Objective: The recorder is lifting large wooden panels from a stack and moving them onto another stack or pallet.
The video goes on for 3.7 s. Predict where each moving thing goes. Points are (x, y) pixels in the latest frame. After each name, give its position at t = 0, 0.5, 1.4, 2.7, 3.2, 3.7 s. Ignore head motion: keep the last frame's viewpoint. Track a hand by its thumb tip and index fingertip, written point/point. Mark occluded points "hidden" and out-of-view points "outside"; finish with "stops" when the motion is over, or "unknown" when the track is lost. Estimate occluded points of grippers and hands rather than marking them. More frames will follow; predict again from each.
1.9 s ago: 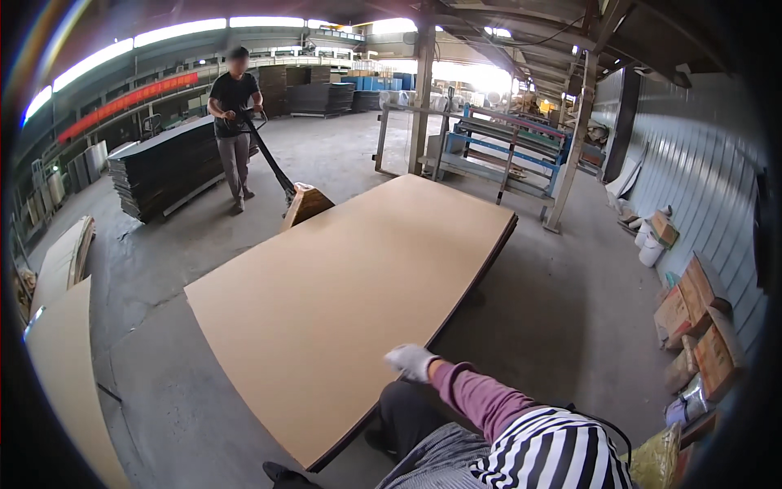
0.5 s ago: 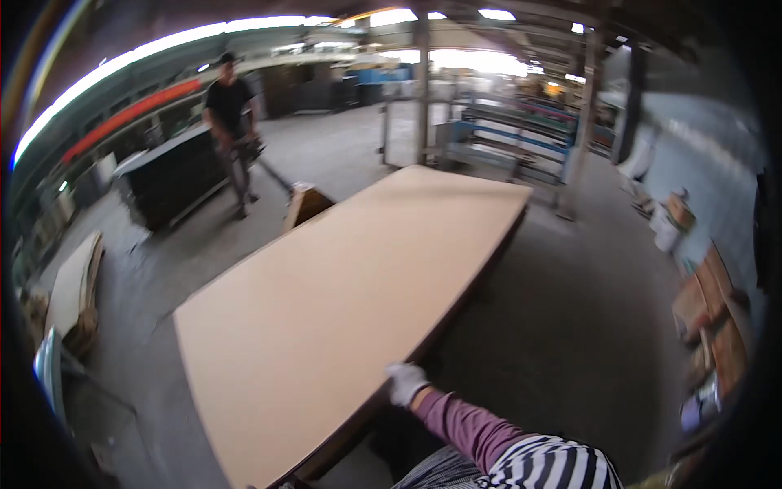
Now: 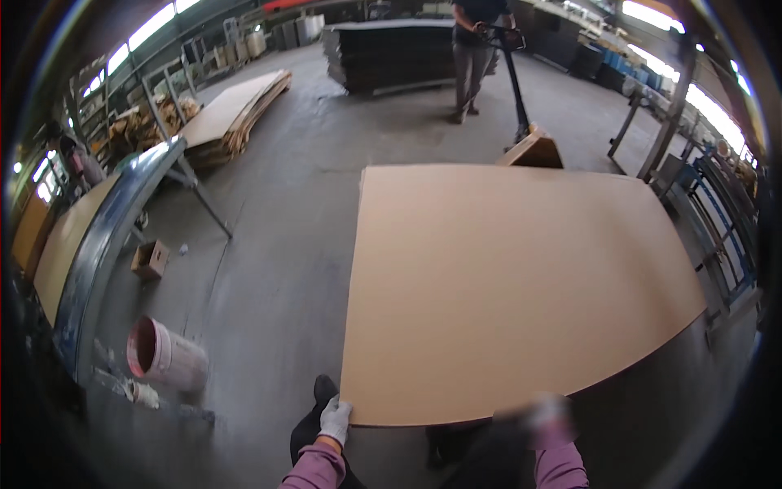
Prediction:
large tan wooden panel: (501, 281) (511, 282) (547, 376) (547, 376) (547, 376) hidden
large tan wooden panel: (67, 244) (67, 244) (67, 244) (127, 304) (502, 246) (515, 287)
left hand: (346, 399)/(347, 393) (354, 415)/(348, 415) (315, 385)/(321, 390) (130, 347)/(133, 345) unknown
right hand: (542, 392)/(540, 394) (539, 401)/(538, 396) (541, 397)/(539, 406) (502, 334)/(492, 345) (666, 318)/(658, 321) (549, 378)/(548, 377)

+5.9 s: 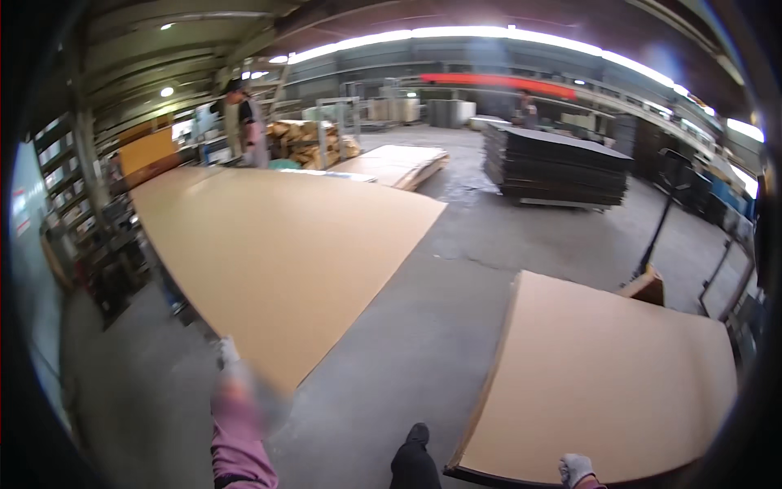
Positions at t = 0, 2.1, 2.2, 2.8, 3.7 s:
large tan wooden panel: (269, 244) (608, 381) (604, 381) (614, 372) (587, 381)
left hand: (215, 336)/(224, 334) (377, 415)/(396, 412) (367, 406)/(380, 411) (502, 436)/(498, 427) (259, 377)/(277, 385)
right hand: (563, 453)/(563, 459) (626, 458)/(626, 456) (635, 465)/(632, 463) (623, 457)/(619, 461) (617, 459)/(614, 466)

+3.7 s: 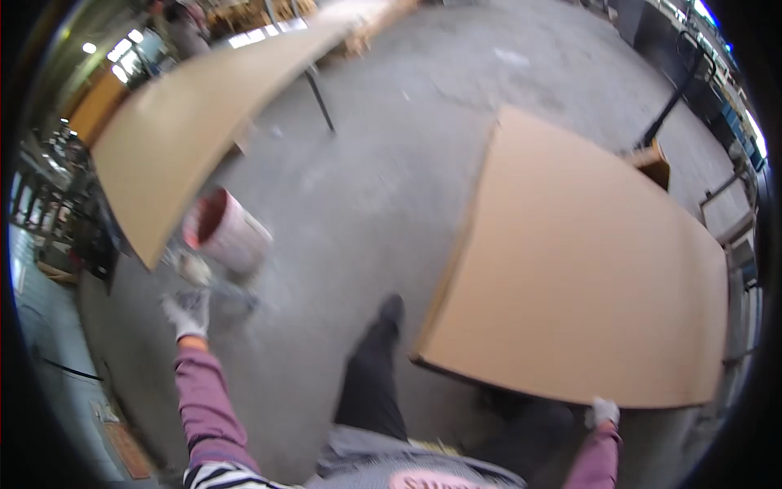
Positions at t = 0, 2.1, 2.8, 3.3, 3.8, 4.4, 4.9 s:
large tan wooden panel: (183, 122) (636, 304) (616, 275) stops
large tan wooden panel: hidden (165, 109) (165, 109) (165, 109) (165, 109) (244, 113) (433, 146)
left hand: (166, 288)/(185, 290) (399, 331)/(415, 330) (445, 344)/(431, 328) (408, 309)/(404, 308) (334, 376)/(334, 376) (254, 246)/(267, 235) (183, 236)/(195, 230)
right hand: (593, 397)/(588, 404) (599, 394)/(599, 390) (593, 394)/(588, 394) (579, 386)/(578, 387) (578, 375)/(577, 377) (549, 378)/(550, 381) (631, 324)/(614, 338)

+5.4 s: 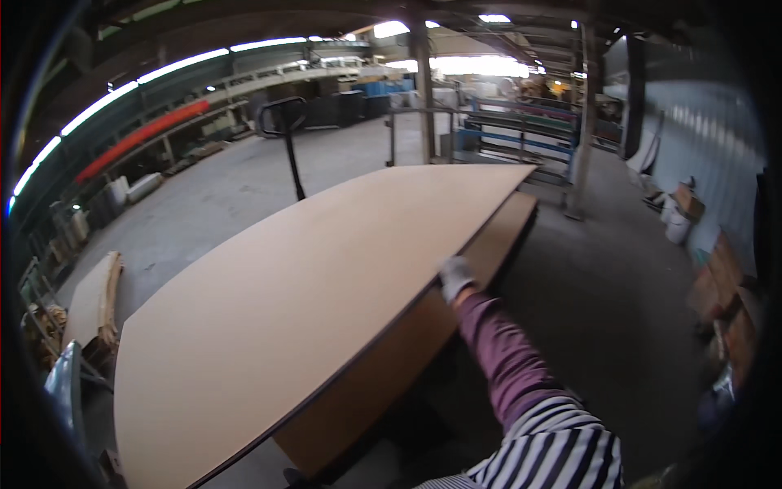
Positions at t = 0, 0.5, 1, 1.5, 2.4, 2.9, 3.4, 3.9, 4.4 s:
large tan wooden panel: (299, 300) (317, 324) (297, 333) (301, 335) (168, 419) (168, 419) (168, 419) (168, 419) hidden
large tan wooden panel: hidden hidden hidden hidden hidden hidden (144, 388) (273, 306) (328, 321)
right hand: (428, 262)/(429, 271) (418, 370)/(415, 370) (433, 361)/(433, 363) (441, 372)/(440, 369) outside (307, 462)/(312, 459) (256, 378)/(262, 393) (448, 227)/(447, 234) (426, 364)/(424, 363)

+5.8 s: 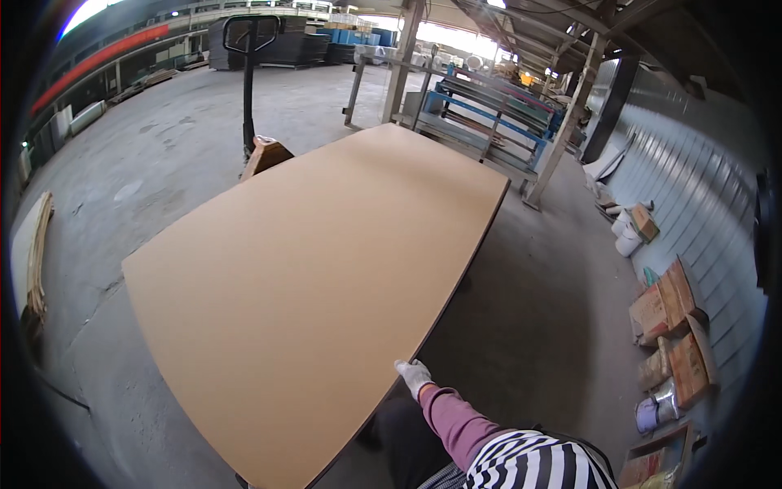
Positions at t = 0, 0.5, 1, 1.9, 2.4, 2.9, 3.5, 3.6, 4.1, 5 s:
large tan wooden panel: hidden hidden hidden (178, 348) (332, 293) (294, 293) (259, 313) (262, 308) (302, 311) (302, 311)
left hand: outside/(255, 487) outside unknown
right hand: (396, 362)/(400, 365) (395, 367)/(402, 370) (359, 396)/(370, 401) (491, 160)/(471, 164) (395, 366)/(394, 359) (420, 339)/(416, 343) (410, 352)/(405, 355) (411, 352)/(408, 356) (408, 336)/(414, 341) (389, 361)/(395, 368)

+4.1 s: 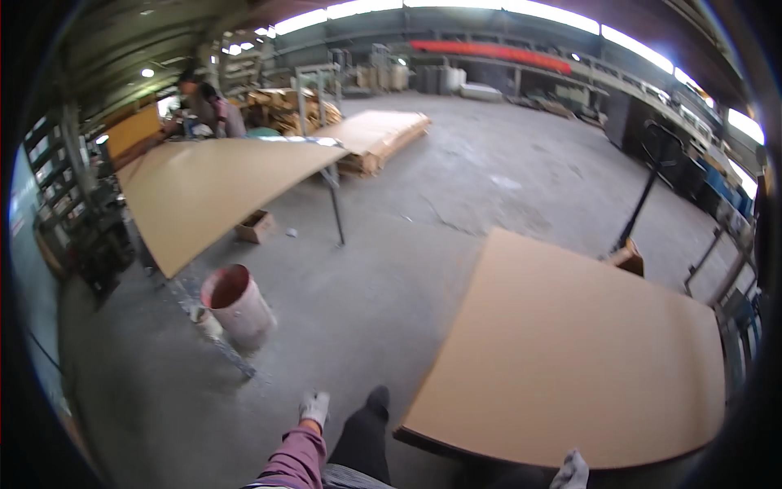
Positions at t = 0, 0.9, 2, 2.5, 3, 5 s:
large tan wooden panel: (208, 183) (248, 223) (489, 281) (622, 371) (589, 362) (595, 368)
large tan wooden panel: hidden hidden hidden hidden (204, 158) (303, 230)
left hand: (321, 397)/(320, 403) (199, 327)/(216, 317) (204, 257)/(215, 259) (315, 346)/(323, 360) (399, 415)/(401, 408) (266, 308)/(283, 311)
right hand: (572, 451)/(570, 458) (546, 451)/(542, 457) (642, 393)/(622, 411) (662, 435)/(656, 434) (566, 469)/(565, 467) (403, 380)/(385, 376)

